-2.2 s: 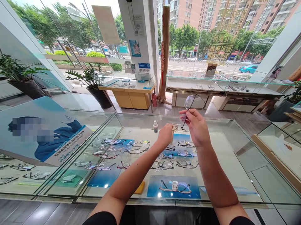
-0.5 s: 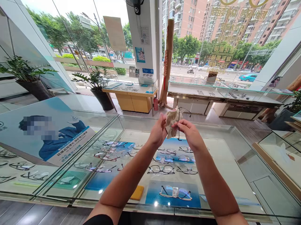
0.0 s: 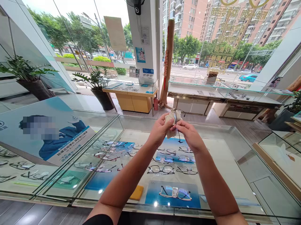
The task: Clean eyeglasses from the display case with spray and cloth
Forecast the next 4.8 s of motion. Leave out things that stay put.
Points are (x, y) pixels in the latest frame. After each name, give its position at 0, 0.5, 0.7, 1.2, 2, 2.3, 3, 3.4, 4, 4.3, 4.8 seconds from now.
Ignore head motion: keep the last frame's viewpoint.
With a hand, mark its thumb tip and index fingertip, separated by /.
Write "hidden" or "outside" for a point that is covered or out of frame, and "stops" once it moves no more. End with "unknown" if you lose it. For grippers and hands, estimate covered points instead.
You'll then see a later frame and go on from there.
thin dark-framed eyeglasses: (176, 122) (176, 123) (175, 123) (172, 125) (172, 125) (174, 125) (173, 124) (175, 124) (182, 120) (189, 115) (190, 116)
beige cleaning cloth: (173, 121) (172, 122) (172, 122) (172, 124) (172, 123) (172, 123) (171, 123) (172, 122) (171, 125) (177, 129) (179, 130)
left hand: (175, 119)/(173, 114) (175, 121)/(176, 120) (176, 121)/(175, 120) (170, 116)/(173, 124) (168, 115)/(171, 120) (175, 122)/(174, 119) (172, 119)/(172, 120) (172, 120)/(174, 118) (166, 113)/(173, 118) (172, 117)/(179, 122) (172, 118)/(184, 124)
right hand: (176, 125)/(174, 129) (176, 126)/(176, 131) (175, 127)/(175, 131) (172, 129)/(171, 133) (173, 128)/(171, 131) (173, 128)/(172, 130) (171, 129)/(170, 132) (175, 127)/(172, 130) (183, 121)/(179, 124) (190, 117)/(187, 119) (190, 116)/(188, 119)

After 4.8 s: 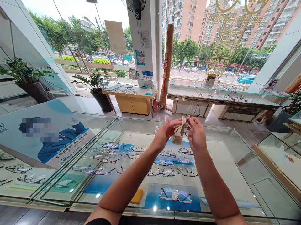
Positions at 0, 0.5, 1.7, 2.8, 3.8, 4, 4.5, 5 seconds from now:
thin dark-framed eyeglasses: (190, 117) (186, 119) (183, 119) stops
beige cleaning cloth: (179, 131) (179, 134) (176, 139) (180, 140) (178, 140) stops
left hand: (172, 119)/(184, 126) (181, 127)/(176, 122) (179, 128)/(175, 130) (182, 127)/(180, 133) (183, 131)/(183, 129) (183, 127)/(184, 128) (181, 126)/(181, 130) (178, 123)/(179, 129)
right hand: (190, 118)/(187, 120) (184, 121)/(182, 123) (181, 123)/(179, 127) unknown

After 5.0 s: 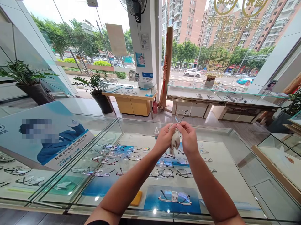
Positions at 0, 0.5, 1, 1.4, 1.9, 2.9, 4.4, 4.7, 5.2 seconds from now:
thin dark-framed eyeglasses: (181, 120) (180, 119) (181, 124) (176, 125) (174, 127) (173, 129) (184, 123) (183, 128) (179, 130)
beige cleaning cloth: (175, 140) (173, 140) (169, 128) (168, 131) (170, 133) (167, 133) (173, 135) stops
left hand: (177, 124)/(178, 130) (174, 123)/(177, 130) (164, 115)/(170, 121) (166, 118)/(174, 121) (174, 124)/(174, 121) (168, 119)/(169, 123) (167, 120)/(169, 118) (176, 134)/(173, 113) (178, 138)/(174, 121)
right hand: (178, 124)/(178, 127) (177, 124)/(176, 126) (180, 124)/(178, 127) (176, 127)/(175, 130) (173, 128)/(172, 131) (169, 131)/(168, 136) (185, 123)/(183, 127) (185, 130)/(185, 135) (190, 129)/(183, 134)

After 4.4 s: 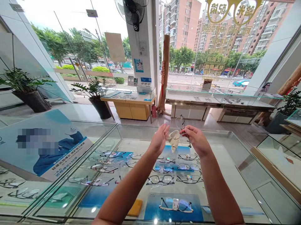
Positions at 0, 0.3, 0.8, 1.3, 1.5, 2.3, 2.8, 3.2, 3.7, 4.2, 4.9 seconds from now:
thin dark-framed eyeglasses: (183, 128) (182, 134) (178, 136) (172, 125) (173, 125) (174, 122) (173, 121) (172, 119) stops
left hand: (166, 125)/(168, 123) (175, 139)/(172, 119) (177, 143)/(173, 127) (168, 129)/(157, 116) (172, 129)/(160, 118) (169, 125)/(161, 115) (167, 123)/(160, 115) (167, 123)/(156, 114) (167, 123)/(157, 113) (166, 123)/(155, 110) (167, 123)/(155, 112)
right hand: (184, 129)/(182, 132) (184, 135)/(184, 140) (188, 134)/(182, 139) (183, 136)/(186, 121) (182, 131)/(187, 120) (179, 127)/(183, 119) (180, 125)/(187, 116) (182, 124)/(186, 115) (182, 123)/(187, 113) stops

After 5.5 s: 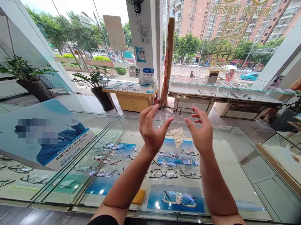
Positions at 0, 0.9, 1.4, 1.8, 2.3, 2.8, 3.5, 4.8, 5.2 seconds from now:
right hand: (187, 119)/(192, 107) (187, 119)/(192, 109) (188, 119)/(194, 108) (198, 115)/(196, 110) (202, 113)/(196, 112) (202, 114)/(192, 113) (201, 114)/(191, 114) (198, 115)/(188, 115) (190, 117)/(185, 117)

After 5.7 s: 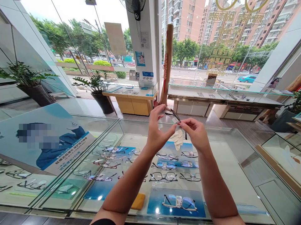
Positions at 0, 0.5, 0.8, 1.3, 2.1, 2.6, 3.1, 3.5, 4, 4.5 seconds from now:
thin dark-framed eyeglasses: (174, 118) (173, 120) (161, 134) (142, 166) (143, 165) (142, 165) (144, 158) stops
left hand: (174, 125)/(167, 107) (175, 125)/(174, 128) (161, 138)/(159, 138) (135, 172)/(137, 171) (136, 169)/(138, 168) (136, 170)/(138, 169) (138, 161)/(139, 160) (139, 160)/(141, 158) (138, 160)/(140, 158) (141, 158)/(141, 158)
right hand: (181, 123)/(180, 124) (175, 127)/(174, 127) (165, 148)/(161, 142) (212, 194)/(213, 193) (226, 198)/(228, 194) (225, 196)/(228, 194) (226, 199)/(230, 197) (227, 199)/(230, 198) (228, 200)/(231, 200) (226, 202)/(230, 198)

